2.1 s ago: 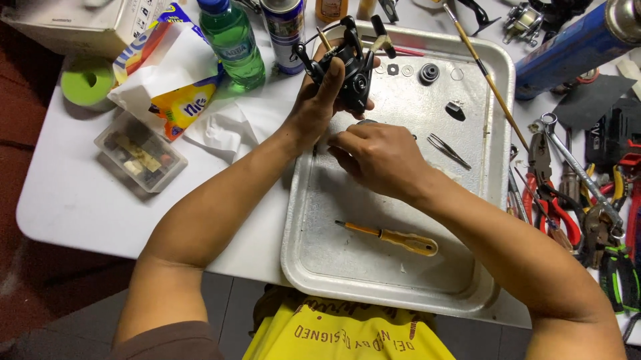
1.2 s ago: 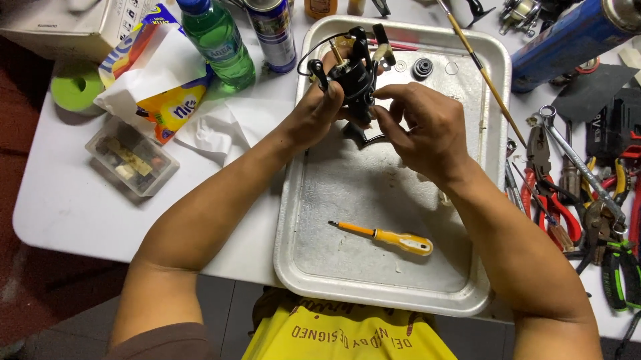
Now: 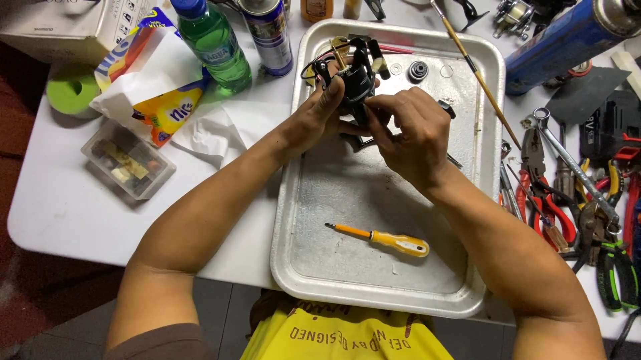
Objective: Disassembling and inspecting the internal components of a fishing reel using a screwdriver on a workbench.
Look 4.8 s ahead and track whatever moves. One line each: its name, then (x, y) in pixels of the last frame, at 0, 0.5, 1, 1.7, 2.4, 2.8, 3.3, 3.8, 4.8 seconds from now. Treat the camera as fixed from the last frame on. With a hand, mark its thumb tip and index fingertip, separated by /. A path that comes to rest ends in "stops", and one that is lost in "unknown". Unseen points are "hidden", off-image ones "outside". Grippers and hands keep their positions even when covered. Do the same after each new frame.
black spinning fishing reel: (356, 84) (345, 78) (342, 85) (367, 93) (371, 110) (370, 117) (374, 123) (374, 126) (373, 131)
black reel side cover: hidden (354, 96) (340, 104) (383, 107) (394, 125) hidden hidden hidden (400, 146)
left hand: (341, 76)/(370, 60) (324, 78)/(359, 54) (331, 78)/(352, 62) (358, 83)/(372, 60) (373, 128)/(377, 67) (383, 145)/(382, 77) (386, 158)/(383, 80) (385, 157)/(384, 78) (372, 163)/(394, 88)
right hand: (367, 105)/(367, 101) (318, 162)/(315, 162) (312, 159)/(313, 159) (391, 138)/(402, 106) (390, 144)/(395, 111) (390, 149)/(391, 124) (391, 152)/(394, 127) (391, 150)/(397, 128) (379, 176)/(388, 133)

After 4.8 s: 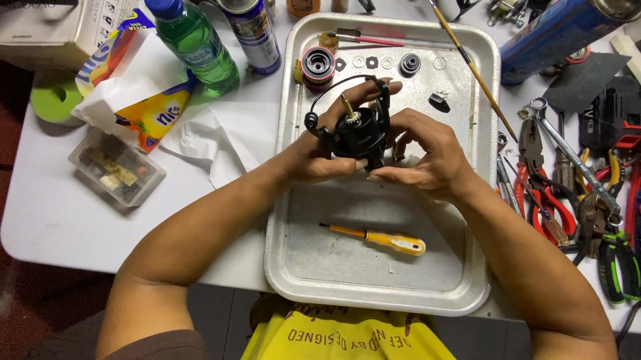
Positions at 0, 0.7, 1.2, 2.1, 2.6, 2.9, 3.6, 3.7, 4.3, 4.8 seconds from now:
black spinning fishing reel: (361, 130) (331, 101) (330, 105) (330, 122) (339, 140) (348, 128) (354, 111) (353, 111) (338, 95) (340, 91)
black reel side cover: (384, 148) (394, 131) (362, 170) (364, 176) stops
left hand: (360, 164)/(380, 86) (321, 104)/(357, 50) (307, 95)/(340, 80) (296, 105)/(355, 99) (305, 133)/(376, 125) (322, 112)/(386, 95) (349, 104)/(384, 111) (349, 103)/(381, 108) (337, 93)/(362, 80) (338, 95)/(359, 54)
right hand: (370, 175)/(378, 131) (386, 156)/(388, 105) (372, 185)/(354, 149) (381, 175)/(367, 148) (409, 121)/(389, 130) (416, 113)/(409, 127) (427, 104)/(419, 118) (427, 103)/(419, 118) (490, 83)/(482, 85) (456, 168)/(460, 152)

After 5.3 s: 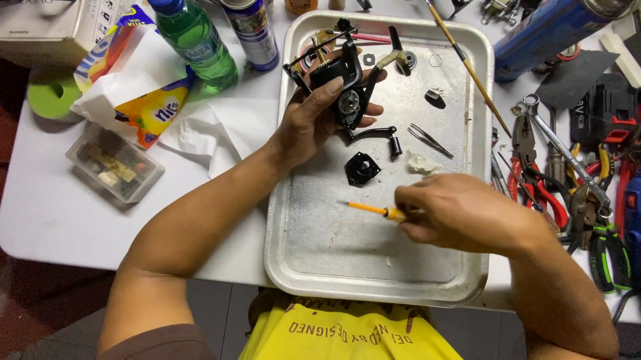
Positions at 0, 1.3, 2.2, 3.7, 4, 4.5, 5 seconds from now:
black spinning fishing reel: (340, 83) (347, 90) stops
yellow-orange screwdriver: (397, 214) (511, 182) (430, 139) (410, 149) (407, 150) (406, 154) (409, 149)
left hand: (340, 84)/(370, 68) (348, 90)/(362, 63) (352, 99)/(375, 76) (356, 108)/(356, 61) (358, 111)/(357, 65) (359, 107)/(365, 69) (360, 104)/(363, 64)
right hand: (407, 231)/(415, 224) (501, 185)/(508, 175) (428, 147)/(426, 131) (405, 155)/(419, 152) (403, 159)/(417, 155) (411, 193)/(426, 141) (421, 163)/(425, 131)

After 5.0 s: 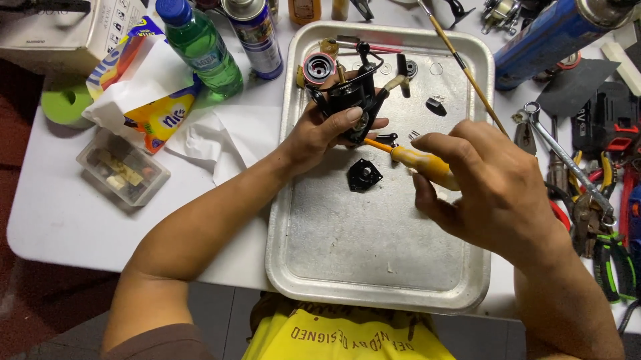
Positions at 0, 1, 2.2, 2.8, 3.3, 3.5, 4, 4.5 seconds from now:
black spinning fishing reel: (352, 100) (351, 99) (349, 98) (348, 97) (349, 101) (355, 103) (364, 111) (363, 108)
yellow-orange screwdriver: (407, 157) (414, 155) (411, 156) (411, 156) (414, 156) (421, 157) (436, 151) (438, 148)
left hand: (359, 113)/(364, 74) (359, 115)/(363, 75) (361, 109)/(362, 72) (359, 109)/(364, 84) (354, 101)/(361, 79) (358, 99)/(381, 83) (357, 104)/(387, 93) (355, 102)/(385, 88)
right hand: (419, 171)/(422, 140) (426, 168)/(443, 130) (409, 182)/(429, 135) (413, 177)/(427, 142) (428, 169)/(440, 134) (426, 174)/(452, 128) (458, 152)/(466, 121) (459, 162)/(470, 109)

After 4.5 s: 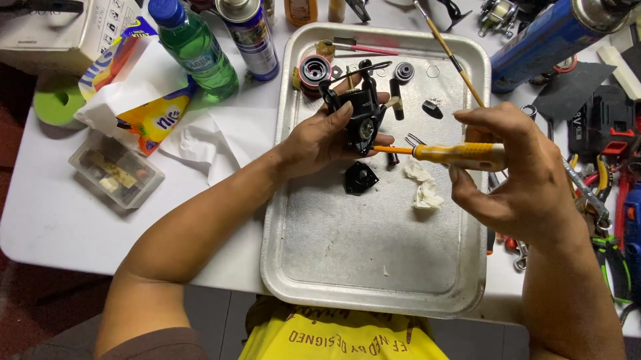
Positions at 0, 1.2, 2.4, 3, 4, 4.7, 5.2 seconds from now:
black spinning fishing reel: (359, 112) (358, 111) (346, 101) (350, 106) (346, 102) (318, 77) (345, 107)
yellow-orange screwdriver: (434, 153) (436, 150) (470, 168) (388, 202) (377, 192) stops
left hand: (351, 106)/(381, 92) (349, 105)/(368, 72) (341, 102)/(355, 62) (348, 120)/(358, 61) (342, 111)/(349, 54) (302, 74)/(314, 35) (343, 123)/(344, 56)
right hand: (455, 167)/(465, 115) (459, 144)/(461, 121) (495, 163)/(486, 146) (392, 188)/(391, 168) (362, 143)/(368, 139) (312, 166)/(321, 177) (368, 141)/(378, 118)

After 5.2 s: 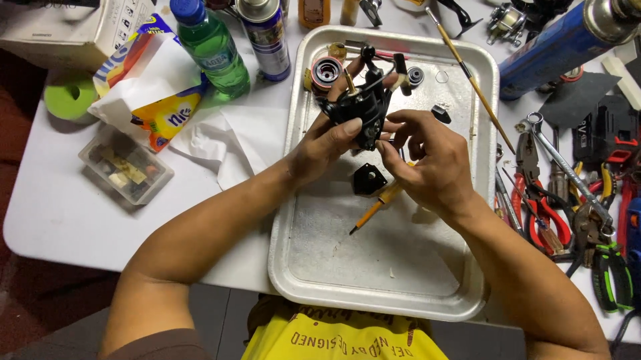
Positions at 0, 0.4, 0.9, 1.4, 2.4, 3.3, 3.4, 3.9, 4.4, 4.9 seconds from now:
black spinning fishing reel: (361, 108) (371, 118) (371, 115) (370, 117) (364, 125) (377, 134) (376, 134) (351, 101) (360, 110) (367, 125)
small metal ball bearing: hidden hidden (393, 135) (390, 140) (421, 142) (460, 107) (458, 106) (468, 125) (447, 113) (431, 134)
left hand: (360, 123)/(361, 58) (371, 140)/(375, 66) (367, 130)/(370, 64) (362, 126)/(374, 66) (349, 124)/(387, 80) (349, 111)/(395, 93) (349, 112)/(393, 94) (329, 83)/(361, 54) (341, 97)/(372, 62) (355, 125)/(388, 88)
right hand: (381, 143)/(392, 120) (383, 142)/(390, 132) (390, 141)/(399, 132) (386, 144)/(395, 133) (417, 145)/(428, 134) (461, 112)/(468, 107) (458, 113)/(465, 105) (477, 131)/(462, 126) (447, 117)/(453, 118) (433, 126)/(449, 116)

